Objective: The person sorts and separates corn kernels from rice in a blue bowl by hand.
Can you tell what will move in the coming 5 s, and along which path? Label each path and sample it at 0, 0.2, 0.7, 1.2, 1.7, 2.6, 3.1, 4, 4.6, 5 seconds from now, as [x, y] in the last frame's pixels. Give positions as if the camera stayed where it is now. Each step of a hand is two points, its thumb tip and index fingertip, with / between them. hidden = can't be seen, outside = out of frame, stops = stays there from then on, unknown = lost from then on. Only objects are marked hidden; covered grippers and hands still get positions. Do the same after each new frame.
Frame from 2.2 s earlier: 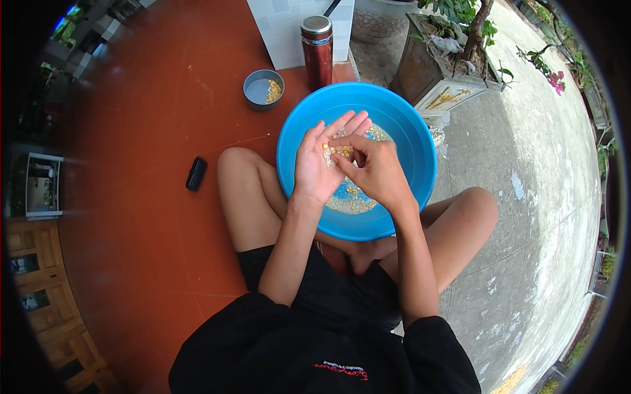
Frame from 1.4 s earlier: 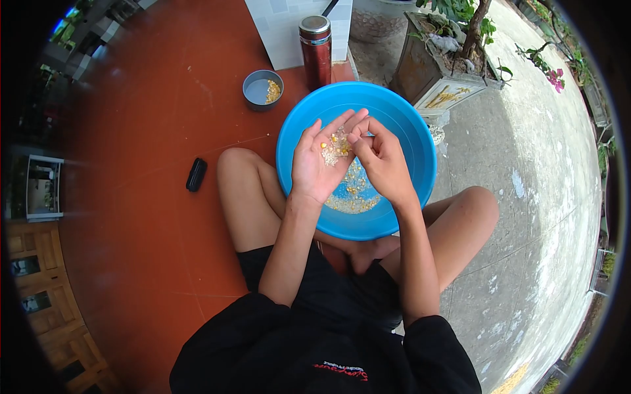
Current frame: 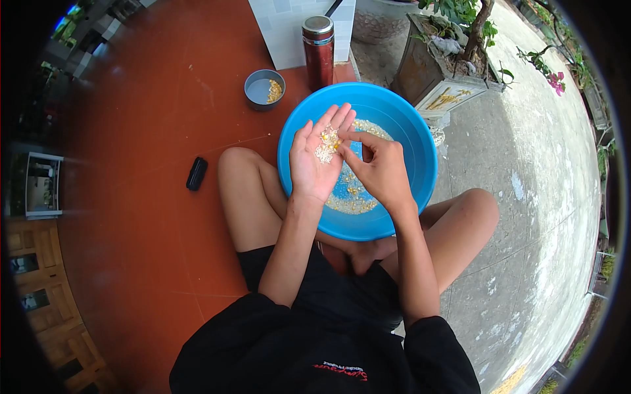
right hand: [346, 150]/[347, 139] [337, 153]/[340, 141] [368, 124]/[361, 145] [337, 153]/[339, 143] [365, 132]/[363, 141] [341, 152]/[339, 138] [368, 131]/[362, 137] [337, 156]/[331, 140] [363, 128]/[354, 143] [342, 154]/[340, 146]

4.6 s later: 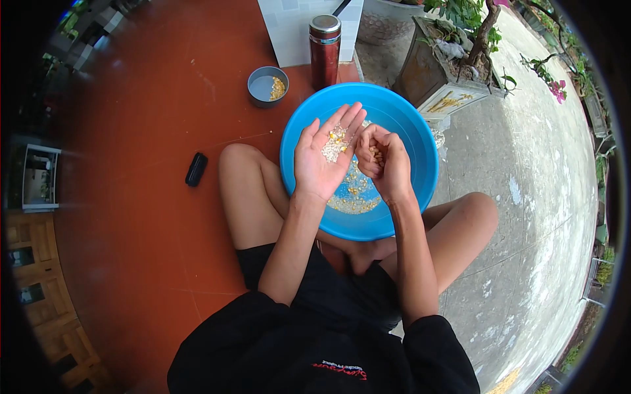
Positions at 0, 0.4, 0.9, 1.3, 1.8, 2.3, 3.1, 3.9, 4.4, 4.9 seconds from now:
handful of rice and corn: [334, 144] [331, 144] [332, 145] [334, 145] [336, 151] [336, 152] [336, 152] [342, 147] stops
left hand: [317, 119]/[348, 106] [316, 119]/[345, 105] [316, 120]/[344, 104] [318, 119]/[347, 103] [337, 130]/[352, 105] [324, 120]/[356, 109] [325, 120]/[356, 109] [324, 119]/[360, 105] [340, 122]/[363, 106] [333, 122]/[359, 105]
right hand: [369, 129]/[360, 143] [348, 154]/[346, 145] [347, 151]/[351, 147] [369, 124]/[362, 148] [349, 144]/[346, 130] [346, 153]/[344, 138] [345, 153]/[348, 141] [394, 136]/[390, 143] [403, 129]/[403, 148] [389, 144]/[404, 147]

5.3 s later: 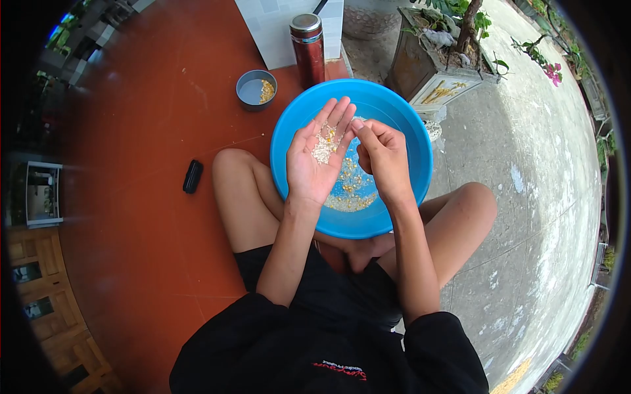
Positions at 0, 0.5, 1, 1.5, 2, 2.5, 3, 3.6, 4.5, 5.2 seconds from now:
handful of rice and corn: [324, 145] [319, 146] [319, 144] [310, 145] [313, 145] [315, 146] [328, 155] [331, 153] [322, 148] [323, 146]
left hand: [308, 119]/[334, 99] [304, 121]/[331, 99] [315, 123]/[327, 97] [302, 125]/[317, 95] [298, 120]/[321, 96] [308, 121]/[322, 96] [320, 118]/[336, 99] [317, 118]/[332, 100] [295, 117]/[336, 101] [295, 117]/[333, 100]
right hand: [357, 120]/[351, 142] [329, 140]/[332, 131] [360, 129]/[358, 140] [329, 150]/[329, 139] [331, 149]/[333, 142] [342, 132]/[337, 134] [340, 130]/[330, 130] [333, 128]/[329, 131] [336, 143]/[339, 139] [342, 134]/[345, 132]

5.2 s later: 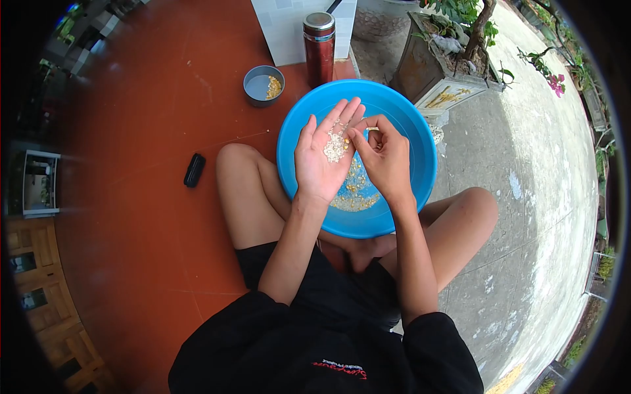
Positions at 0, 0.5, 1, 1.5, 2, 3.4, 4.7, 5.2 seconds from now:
bunch of yellow corn kernels: [377, 142] hidden hidden hidden hidden [400, 148] hidden hidden
left hand: [310, 114]/[347, 100] [308, 115]/[341, 100] [310, 116]/[343, 102] [320, 117]/[340, 98] [314, 117]/[333, 95] [355, 139]/[362, 118] [334, 150]/[334, 160] [288, 127]/[285, 151]
right hand: [355, 134]/[358, 132] [350, 145]/[348, 138] [350, 150]/[350, 143] [370, 126]/[365, 141] [337, 153]/[336, 138] [413, 118]/[400, 137] [393, 145]/[410, 107] [409, 188]/[408, 183]

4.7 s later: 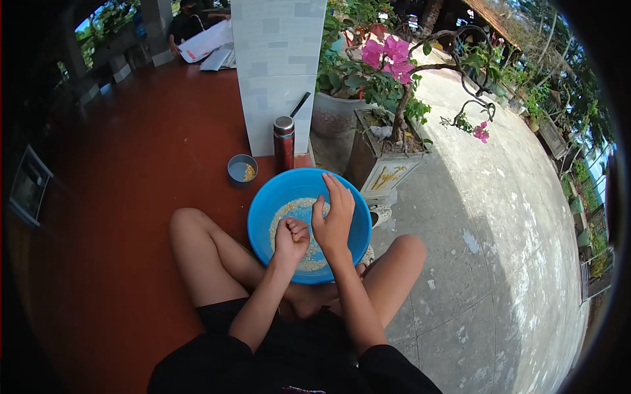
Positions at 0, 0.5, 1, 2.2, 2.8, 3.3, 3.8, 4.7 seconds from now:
blue plastic basin: [309, 226] [310, 227] [455, 227] [498, 294] [408, 241] [383, 252] [383, 257] [363, 260]
small gray bowl: [243, 169] [243, 169] [243, 169] [243, 169] [243, 169] [245, 167] [247, 177] [278, 195]
left hand: [288, 214]/[287, 220] [257, 192]/[254, 207] [194, 199]/[189, 226] [306, 145]/[295, 169] [240, 139]/[245, 154] [247, 164]/[250, 160] [234, 175]/[234, 169] [286, 180]/[290, 177]
right hand: [320, 199]/[328, 173] [352, 248]/[352, 246] [485, 282]/[481, 279] [477, 364]/[478, 357] [435, 308]/[441, 297] [414, 304]/[419, 296] [415, 306]/[417, 300] [409, 298]/[408, 294]

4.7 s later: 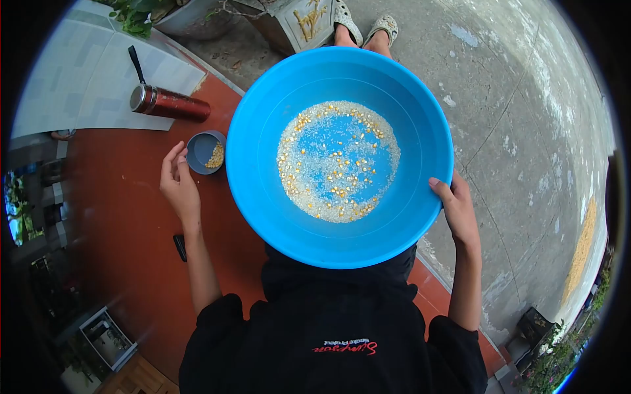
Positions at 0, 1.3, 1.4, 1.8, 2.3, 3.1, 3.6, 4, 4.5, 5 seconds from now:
handful of corn with some rice: hidden hidden hidden hidden [342, 174] [314, 174] [276, 163] [283, 177] [281, 176] [277, 168]
left hand: [179, 155]/[183, 144] [241, 173]/[241, 154] [239, 170]/[239, 152] [234, 168]/[228, 161] [263, 160]/[273, 139] [288, 150]/[313, 129] [252, 141]/[277, 119] [261, 157]/[282, 135] [261, 154]/[282, 132] [256, 149]/[277, 126]
right hand: [432, 183]/[429, 167] [320, 180]/[318, 171] [315, 138]/[312, 128] [310, 210]/[304, 206] [349, 186]/[340, 187] [332, 153]/[312, 146] [287, 172]/[267, 153] [293, 183]/[275, 169] [291, 172]/[280, 163] [290, 117]/[286, 134]

